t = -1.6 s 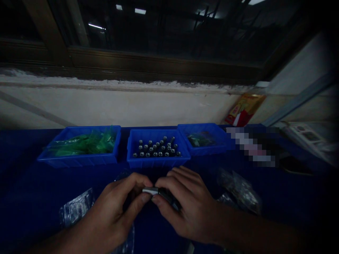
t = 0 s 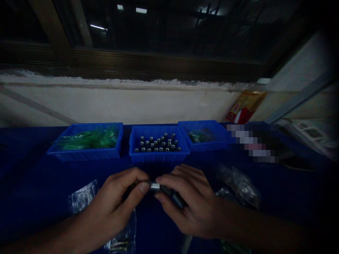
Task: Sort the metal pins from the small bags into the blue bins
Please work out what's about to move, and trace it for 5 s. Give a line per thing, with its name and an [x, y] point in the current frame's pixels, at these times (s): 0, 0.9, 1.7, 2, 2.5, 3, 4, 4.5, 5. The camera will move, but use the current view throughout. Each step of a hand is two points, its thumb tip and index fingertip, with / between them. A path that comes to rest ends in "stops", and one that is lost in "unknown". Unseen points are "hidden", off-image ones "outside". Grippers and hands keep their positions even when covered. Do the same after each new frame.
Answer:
hexagonal metal pin: [154, 186] [154, 135] hidden hidden hidden hidden hidden hidden hidden
hexagonal metal pin: [159, 193] [159, 193] [157, 204] [154, 192] [154, 187] [156, 190] [157, 188] [155, 151] [147, 132]
left hand: [147, 183]/[149, 194] [151, 191]/[158, 193] [152, 203]/[157, 206] [145, 186]/[145, 185] [150, 188]/[152, 189] [152, 193]/[153, 187] [151, 188]/[152, 192] [148, 184]/[155, 190] [150, 189]/[159, 192]
right hand: [160, 193]/[158, 184] [159, 132]/[155, 134] [170, 168]/[161, 164] [162, 199]/[157, 191] [160, 189]/[159, 182] [163, 193]/[160, 187] [163, 194]/[160, 185] [162, 151]/[157, 147] [152, 130]/[147, 132]

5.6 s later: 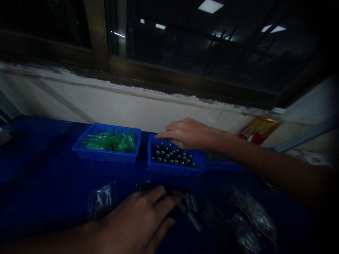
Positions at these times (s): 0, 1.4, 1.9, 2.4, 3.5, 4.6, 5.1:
hexagonal metal pin: [181, 207] [176, 209] [179, 208] [180, 217] [159, 145] hidden hidden
dark pen-like tool: hidden hidden hidden [203, 235] hidden [217, 221] hidden
left hand: [171, 219]/[185, 204] [172, 214]/[178, 211] [174, 204]/[173, 211] [176, 214]/[172, 225] [172, 204]/[173, 195] [172, 245]/[180, 246] [174, 227]/[176, 231]
right hand: [171, 138]/[158, 137] [187, 205]/[179, 205] [185, 214]/[181, 207] [187, 231]/[184, 213] [159, 144]/[162, 143] [200, 212]/[189, 200] [191, 250]/[184, 246]

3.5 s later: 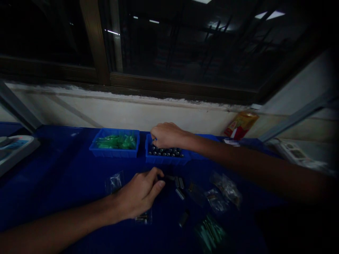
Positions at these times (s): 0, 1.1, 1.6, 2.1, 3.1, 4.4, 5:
hexagonal metal pin: hidden hidden [166, 203] [165, 193] [165, 188] hidden hidden
dark pen-like tool: hidden [190, 188] hidden hidden [181, 194] hidden hidden
left hand: [163, 181]/[165, 177] [163, 206]/[169, 207] [164, 195]/[165, 197] [164, 198]/[167, 195] [162, 184]/[164, 193] [162, 194]/[168, 195] [173, 196]/[184, 190]
right hand: [155, 142]/[156, 140] [180, 184]/[173, 178] [174, 206]/[170, 204] [172, 196]/[169, 194] [170, 190]/[167, 188] [162, 141]/[162, 143] [183, 200]/[185, 202]

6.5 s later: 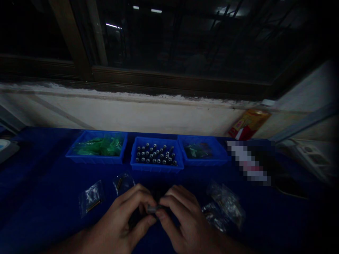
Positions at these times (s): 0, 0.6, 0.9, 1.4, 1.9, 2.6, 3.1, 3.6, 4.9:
hexagonal metal pin: [153, 210] [152, 202] [151, 203] [152, 207] [161, 145] [157, 146] hidden hidden hidden
hexagonal metal pin: hidden hidden hidden hidden [152, 196] [152, 196] [154, 205] [156, 215] [156, 213]
left hand: [152, 214]/[154, 212] [150, 206]/[153, 197] [148, 200]/[150, 208] [146, 198]/[147, 219] [148, 205]/[157, 214] [150, 210]/[158, 216] [147, 205]/[152, 205] [147, 211]/[153, 209] [149, 211]/[151, 216]
right hand: [161, 207]/[158, 210] [160, 207]/[158, 201] [158, 212]/[156, 200] [162, 209]/[159, 205] [165, 143]/[164, 143] [164, 144]/[162, 145] [166, 226]/[158, 215] [160, 220]/[159, 217] [161, 216]/[157, 210]

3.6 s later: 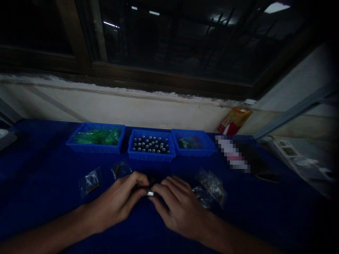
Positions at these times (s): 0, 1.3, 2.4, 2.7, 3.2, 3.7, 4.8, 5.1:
hexagonal metal pin: [150, 193] [151, 192] [166, 140] [164, 140] [164, 140] hidden hidden hidden
hexagonal metal pin: hidden hidden [152, 197] [152, 197] [150, 193] [147, 186] [147, 172] [143, 173]
left hand: [143, 190]/[148, 187] [145, 189]/[146, 194] [146, 199]/[154, 195] [145, 198]/[153, 195] [146, 193]/[151, 193] [144, 179]/[146, 188] [144, 170]/[145, 173] [139, 166]/[139, 180]
right hand: [154, 197]/[153, 195] [155, 192]/[151, 188] [171, 137]/[168, 137] [168, 139]/[165, 138] [165, 136]/[162, 134] [153, 188]/[150, 184] [150, 176]/[150, 169] [149, 178]/[145, 173]

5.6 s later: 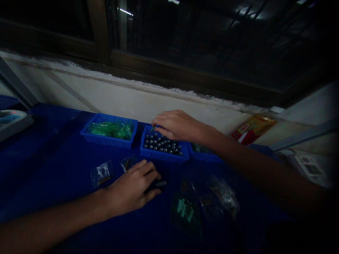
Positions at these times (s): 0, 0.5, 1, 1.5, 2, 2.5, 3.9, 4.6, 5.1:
hexagonal metal pin: [161, 183] [161, 183] [161, 183] [161, 183] [162, 179] [162, 177] [183, 138] [181, 138] [176, 142]
left hand: [160, 191]/[162, 182] [157, 185]/[159, 184] [157, 185]/[159, 183] [157, 174]/[157, 176] [160, 176]/[159, 182] [159, 176]/[162, 180] [159, 176]/[163, 178] [159, 177]/[164, 181] [160, 177]/[163, 181]
right hand: [159, 129]/[156, 128] [157, 130]/[152, 132] [160, 131]/[150, 132] [166, 159]/[160, 153] [167, 183]/[165, 179] [165, 183]/[162, 174] [190, 140]/[188, 138] [184, 138]/[184, 140] [181, 141]/[182, 143]

